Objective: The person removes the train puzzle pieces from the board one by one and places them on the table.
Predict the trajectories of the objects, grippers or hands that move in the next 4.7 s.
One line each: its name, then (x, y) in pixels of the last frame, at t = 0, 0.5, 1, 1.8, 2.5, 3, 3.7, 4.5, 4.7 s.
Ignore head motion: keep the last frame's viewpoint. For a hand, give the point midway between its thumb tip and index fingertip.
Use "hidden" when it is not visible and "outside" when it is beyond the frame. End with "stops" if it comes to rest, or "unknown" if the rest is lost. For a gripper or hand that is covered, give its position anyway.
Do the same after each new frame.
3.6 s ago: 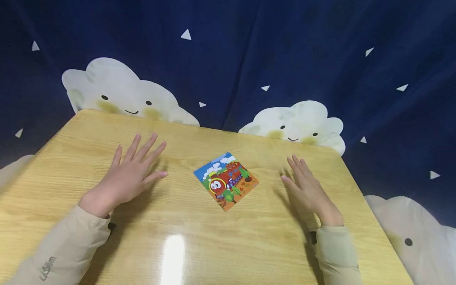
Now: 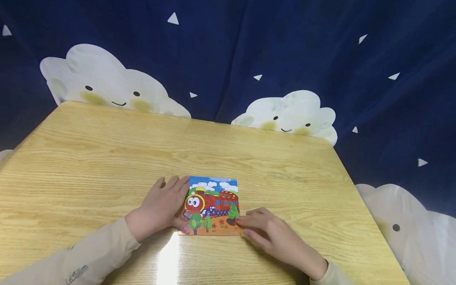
puzzle piece with cloud and red carriage roof: (228, 189) (228, 189) (230, 190) (245, 188) (305, 191) stops
left hand: (192, 207) (208, 209) (220, 220) (220, 220) (220, 220) (220, 220) (214, 216) stops
right hand: (242, 226) (240, 189) (238, 187) (248, 186) (306, 189) (304, 190) (284, 181) (227, 182) (221, 184)

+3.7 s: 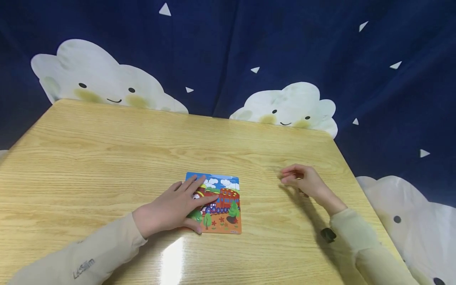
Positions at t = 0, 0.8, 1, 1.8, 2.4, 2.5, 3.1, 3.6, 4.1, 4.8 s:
puzzle piece with sky and middle cloud: (213, 184) (213, 184) (213, 183) (245, 184) (284, 183) stops
right hand: (283, 176) (226, 179) (220, 180) (249, 183) (286, 180) (287, 179) (288, 181) (264, 176) (212, 178) (200, 179)

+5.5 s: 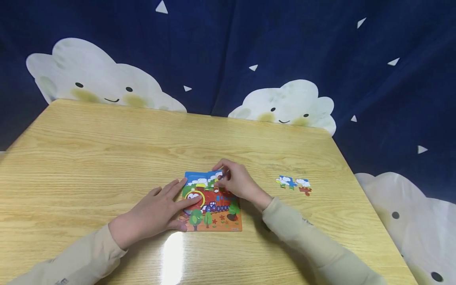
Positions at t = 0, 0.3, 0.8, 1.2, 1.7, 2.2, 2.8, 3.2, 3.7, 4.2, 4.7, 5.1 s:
puzzle piece with sky and train chimney: (216, 179) (245, 177) (267, 176) stops
puzzle piece with red carriage windows: (228, 201) (228, 201) (228, 201) (228, 201) (228, 201) (228, 201) (228, 199) (225, 199) (258, 199) (297, 201) (309, 201) (308, 199)
right hand: (216, 178) (245, 176) (269, 175) (269, 177) (266, 175) (237, 195) (235, 198) (231, 196) (263, 196) (299, 197) (313, 198) (313, 195)

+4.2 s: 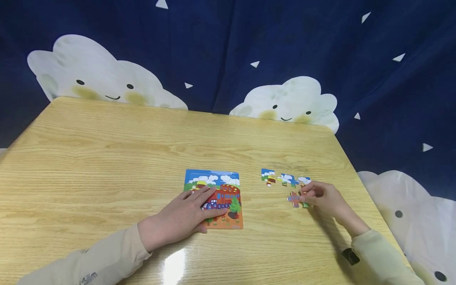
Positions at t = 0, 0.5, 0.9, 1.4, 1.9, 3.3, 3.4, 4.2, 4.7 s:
puzzle piece with red carriage windows: (299, 199) (310, 199) stops
puzzle piece with red train body and wheels: (213, 199) (213, 199) (213, 199) (213, 199) (213, 199) (213, 198) (219, 197) (286, 197) (289, 198)
right hand: (301, 195) (314, 196) (315, 194) (301, 190) (236, 188) (216, 191) (223, 189) (288, 191) (291, 192)

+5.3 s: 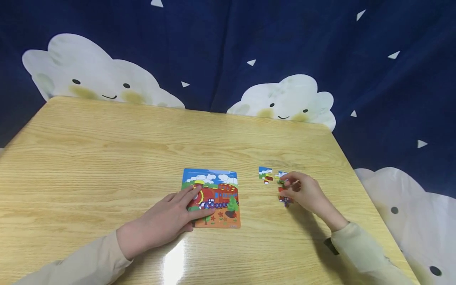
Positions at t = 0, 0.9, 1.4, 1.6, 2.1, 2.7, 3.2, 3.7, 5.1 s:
puzzle piece with train face: hidden (194, 196) (193, 196) (193, 196) (193, 195) (240, 190) (265, 191) stops
left hand: (206, 218) (200, 217) (197, 217) (197, 217) (197, 219) (196, 218) (196, 218) (195, 218) (210, 231)
right hand: (282, 186) (209, 186) (205, 186) (202, 187) (197, 194) (244, 187) (270, 188) (271, 189) (232, 212)

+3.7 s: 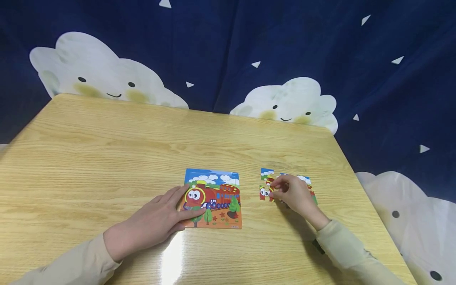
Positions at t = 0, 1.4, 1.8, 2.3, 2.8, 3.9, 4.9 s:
orange corner puzzle piece with tree: (231, 215) (231, 215) (230, 214) (252, 213) (287, 216) (315, 216) (316, 217)
left hand: (198, 217) (212, 231) (212, 230) (211, 230) (212, 230) (212, 230) (196, 234)
right hand: (273, 190) (234, 212) (234, 210) (256, 210) (289, 213) (317, 215) (230, 206)

